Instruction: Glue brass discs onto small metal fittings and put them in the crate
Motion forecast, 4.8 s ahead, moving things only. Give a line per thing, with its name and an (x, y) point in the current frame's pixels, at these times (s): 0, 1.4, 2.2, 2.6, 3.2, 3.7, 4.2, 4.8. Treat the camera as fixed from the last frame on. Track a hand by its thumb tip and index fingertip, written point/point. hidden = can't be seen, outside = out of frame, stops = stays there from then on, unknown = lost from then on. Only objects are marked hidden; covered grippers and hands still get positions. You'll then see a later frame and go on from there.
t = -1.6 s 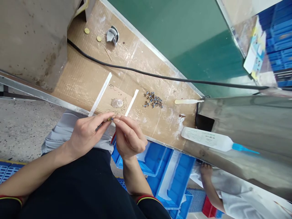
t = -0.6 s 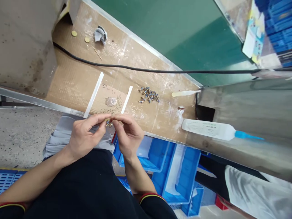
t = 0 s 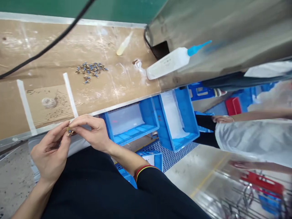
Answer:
brass disc: hidden hidden hidden hidden hidden hidden outside (29, 133)
small metal fitting: hidden hidden hidden hidden hidden hidden (70, 102) (48, 107)
left hand: (71, 132)/(66, 121) (104, 130)/(96, 119) (80, 139)/(80, 128) outside outside outside outside (24, 134)/(30, 130)
right hand: (71, 126)/(69, 128) (109, 113)/(107, 112) (96, 85)/(94, 87) (83, 92)/(85, 92) (87, 96)/(88, 93) (84, 95)/(87, 91) (71, 100)/(72, 97) (53, 106)/(47, 108)

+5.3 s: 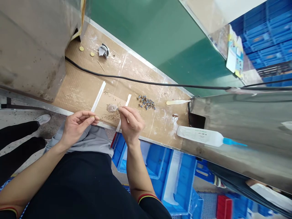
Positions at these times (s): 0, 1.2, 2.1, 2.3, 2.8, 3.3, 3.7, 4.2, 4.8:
brass disc: (96, 117) (96, 118) (96, 118) (95, 118) (95, 116) (102, 122) (102, 122) (102, 122) (104, 123)
small metal fitting: (117, 109) (117, 108) (119, 106) (117, 106) (125, 110) (106, 123) stops
left hand: (97, 117)/(95, 116) (97, 117)/(96, 116) (95, 117)/(95, 117) (95, 116)/(94, 116) (99, 116)/(100, 112) (103, 123)/(106, 117) (102, 124)/(107, 117) (101, 125)/(107, 117) (101, 125)/(108, 120)
right hand: (121, 112)/(116, 109) (122, 111)/(118, 108) (123, 108)/(120, 105) (122, 109)/(118, 105) (128, 112)/(127, 109) (110, 125)/(108, 121) (109, 124)/(106, 122) (108, 127)/(106, 124) (110, 128)/(108, 125)

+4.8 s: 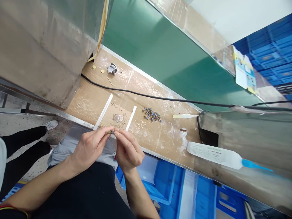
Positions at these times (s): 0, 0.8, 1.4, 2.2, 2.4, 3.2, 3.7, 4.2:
brass disc: (111, 131) (109, 135) (112, 137) (114, 141) (115, 137) (127, 145) hidden hidden
small metal fitting: (113, 133) (110, 136) (113, 139) (115, 143) (117, 137) (124, 144) (152, 159) hidden
left hand: (109, 134)/(115, 129) (106, 134)/(113, 132) (109, 136)/(116, 134) (110, 140)/(124, 133) (118, 139)/(121, 129) (128, 146)/(128, 135) (141, 158)/(137, 141) (147, 156)/(141, 139)
right hand: (117, 137)/(116, 133) (112, 141)/(111, 138) (119, 139)/(119, 136) (117, 138)/(116, 138) (120, 137)/(118, 135) (138, 149)/(134, 144) (154, 161)/(153, 158) (136, 148)/(136, 144)

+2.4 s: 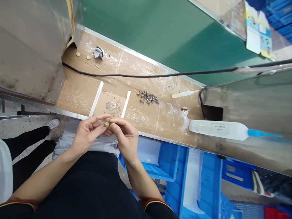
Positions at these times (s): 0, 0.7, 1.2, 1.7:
brass disc: (107, 125) (119, 130) hidden hidden
small metal fitting: (108, 125) (115, 130) (150, 141) hidden
left hand: (109, 126)/(112, 116) (120, 132)/(121, 121) (137, 142)/(132, 126) (141, 139)/(136, 123)
right hand: (111, 124)/(109, 122) (130, 133)/(125, 129) (152, 143)/(152, 140) (137, 134)/(136, 131)

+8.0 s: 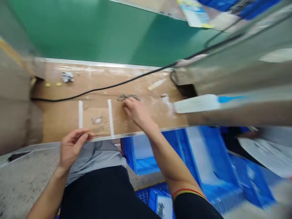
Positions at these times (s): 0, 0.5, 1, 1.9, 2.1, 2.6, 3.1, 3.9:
small metal fitting: hidden (119, 115) (104, 123) (98, 122) (98, 122) (99, 123) (100, 121) (98, 129)
left hand: (86, 134)/(86, 131) (86, 136)/(87, 129) (90, 134)/(90, 128) (89, 137)/(91, 131) (89, 137)/(91, 131) (90, 138)/(91, 131) (89, 137)/(91, 131) (92, 138)/(93, 130)
right hand: (125, 106)/(121, 107) (121, 117)/(118, 116) (107, 123)/(105, 123) (103, 123)/(98, 123) (104, 123)/(97, 123) (103, 123)/(98, 122) (104, 121)/(99, 120) (104, 129)/(99, 128)

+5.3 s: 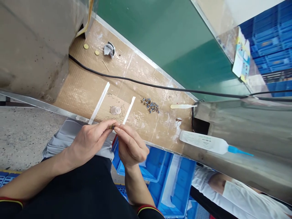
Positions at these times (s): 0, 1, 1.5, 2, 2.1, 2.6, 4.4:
brass disc: (113, 127) (114, 133) hidden hidden hidden hidden hidden
small metal fitting: (114, 127) (115, 135) hidden hidden hidden hidden hidden
right hand: (117, 133)/(116, 130) (118, 130)/(120, 129) (121, 133)/(120, 125) (144, 151)/(142, 145) (154, 148)/(151, 143) (134, 131)/(133, 133) (145, 115)/(146, 113)

